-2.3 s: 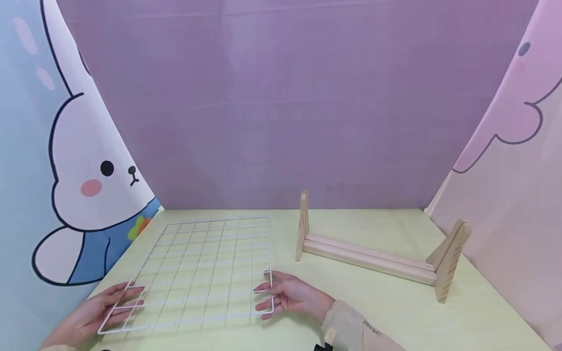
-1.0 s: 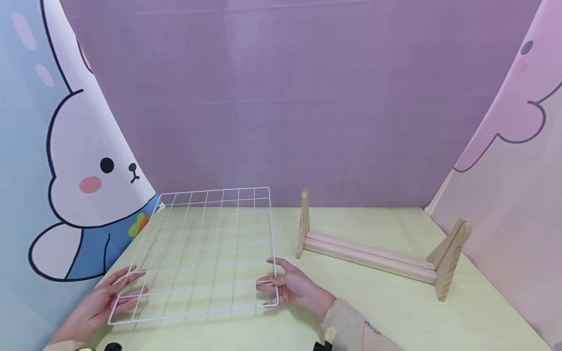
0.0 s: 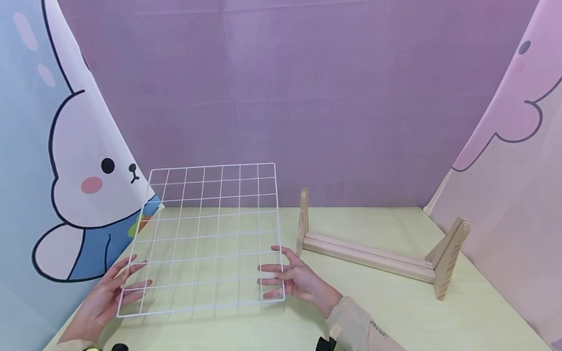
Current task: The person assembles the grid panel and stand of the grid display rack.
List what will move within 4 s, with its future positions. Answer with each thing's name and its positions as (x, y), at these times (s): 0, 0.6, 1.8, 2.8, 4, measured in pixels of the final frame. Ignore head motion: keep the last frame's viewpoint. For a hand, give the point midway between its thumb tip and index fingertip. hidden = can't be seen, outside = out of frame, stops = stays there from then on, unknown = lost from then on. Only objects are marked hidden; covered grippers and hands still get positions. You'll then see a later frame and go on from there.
white wire grid panel: (207, 235) (210, 232) (222, 219) (216, 222) (214, 223)
left hand: (129, 264) (132, 260) (171, 250) (221, 245) (223, 241)

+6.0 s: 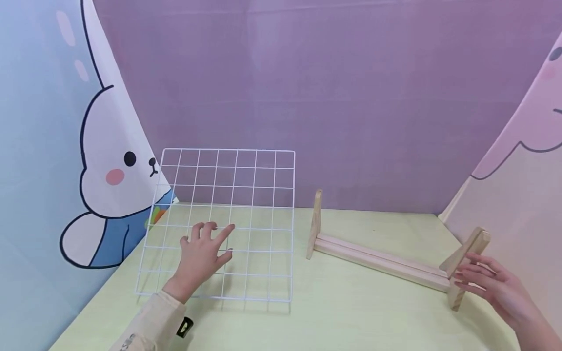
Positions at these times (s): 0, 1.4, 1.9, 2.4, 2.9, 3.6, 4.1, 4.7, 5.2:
white wire grid panel: (222, 218) (221, 219) (221, 220) (220, 217) (222, 215) (227, 214) (230, 211) (235, 209) (244, 203)
wooden rack stand: (382, 261) hidden hidden hidden (359, 262) (341, 259) (327, 260) (315, 261) (305, 262)
left hand: (230, 238) (228, 240) (228, 241) (227, 239) (228, 239) (234, 238) (241, 235) (249, 231) (258, 225)

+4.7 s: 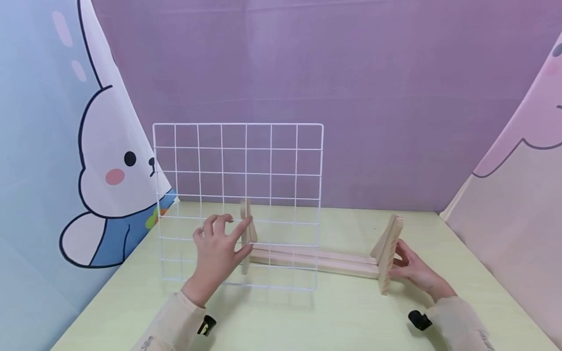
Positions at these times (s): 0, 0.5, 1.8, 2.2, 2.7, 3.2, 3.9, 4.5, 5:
white wire grid panel: (235, 209) (244, 203) (272, 188) (275, 184) (284, 181) (290, 174) (295, 163) (301, 151) (307, 145)
wooden rack stand: (315, 260) (306, 261) (300, 262) (297, 262) stops
left hand: (249, 231) (258, 225) (288, 213) (292, 208) (297, 203) (301, 196) (307, 185) (312, 175) (316, 170)
right hand: (387, 255) (377, 253) (368, 255) (365, 254) stops

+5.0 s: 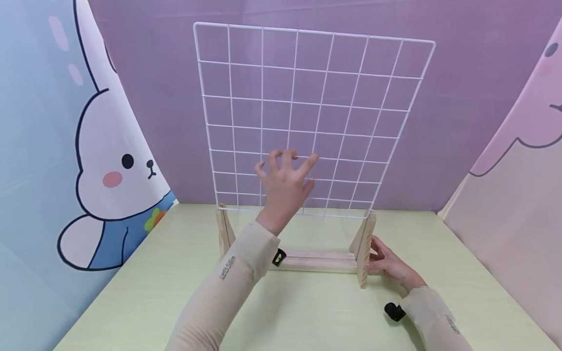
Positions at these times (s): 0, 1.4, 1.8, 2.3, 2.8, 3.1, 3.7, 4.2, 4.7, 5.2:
white wire grid panel: (304, 141) (296, 141) (297, 146) (298, 155) (300, 162) (300, 164) (299, 170) (297, 177) (297, 184) (296, 192)
left hand: (313, 167) (308, 164) (308, 168) (308, 177) (309, 183) (309, 185) (308, 190) (307, 197) (306, 203) (305, 210)

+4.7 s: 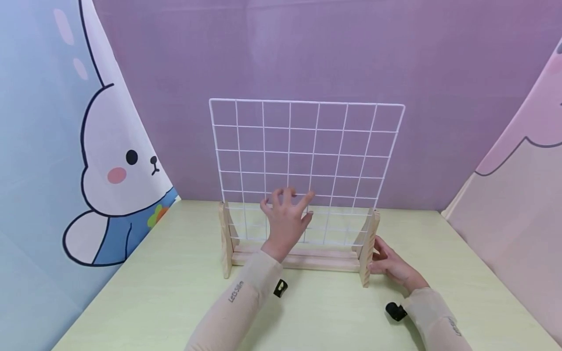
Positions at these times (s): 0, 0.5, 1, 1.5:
white wire grid panel: (301, 182) (301, 190) (300, 199) (300, 202)
left hand: (311, 201) (310, 208) (310, 216) (309, 219)

